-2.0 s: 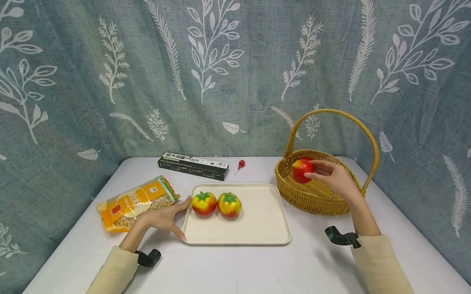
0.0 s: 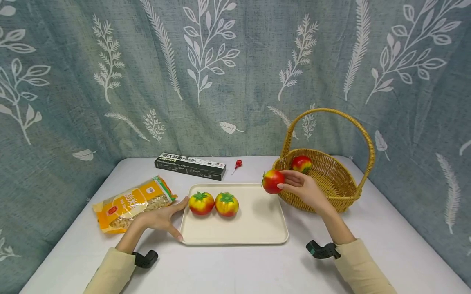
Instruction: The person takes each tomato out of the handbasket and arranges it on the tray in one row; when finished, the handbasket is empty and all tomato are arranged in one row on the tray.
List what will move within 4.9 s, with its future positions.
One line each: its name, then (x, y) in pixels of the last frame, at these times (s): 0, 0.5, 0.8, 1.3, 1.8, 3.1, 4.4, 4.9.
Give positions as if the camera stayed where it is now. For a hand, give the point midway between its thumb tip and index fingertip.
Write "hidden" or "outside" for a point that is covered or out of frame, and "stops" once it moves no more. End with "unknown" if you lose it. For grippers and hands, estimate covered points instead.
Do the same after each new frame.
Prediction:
red and yellow tomato: (273, 181) (263, 190) (258, 196) (255, 202) (258, 204) (267, 210) (257, 204) (251, 201)
right hand: (283, 178) (273, 186) (268, 191) (265, 197) (268, 198) (276, 206) (268, 200) (263, 198)

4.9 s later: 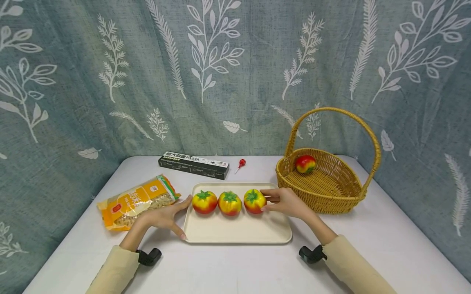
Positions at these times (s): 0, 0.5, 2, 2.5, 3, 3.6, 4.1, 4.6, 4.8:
right hand: (266, 198) (263, 198) (280, 178) (291, 161) (296, 157) (305, 159) stops

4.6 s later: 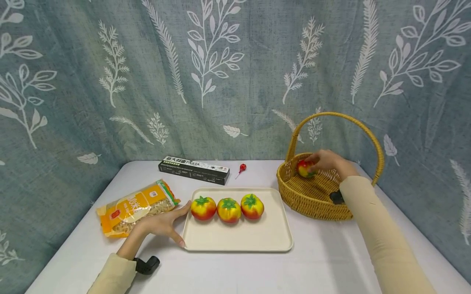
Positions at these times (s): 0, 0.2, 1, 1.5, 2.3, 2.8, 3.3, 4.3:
red and yellow tomato: (306, 168) (307, 168) (308, 170) (309, 170) (308, 161) (307, 161) (307, 161) (296, 177)
right hand: (309, 164) (309, 164) (310, 166) (312, 166) (313, 157) (311, 157) (311, 158) (303, 174)

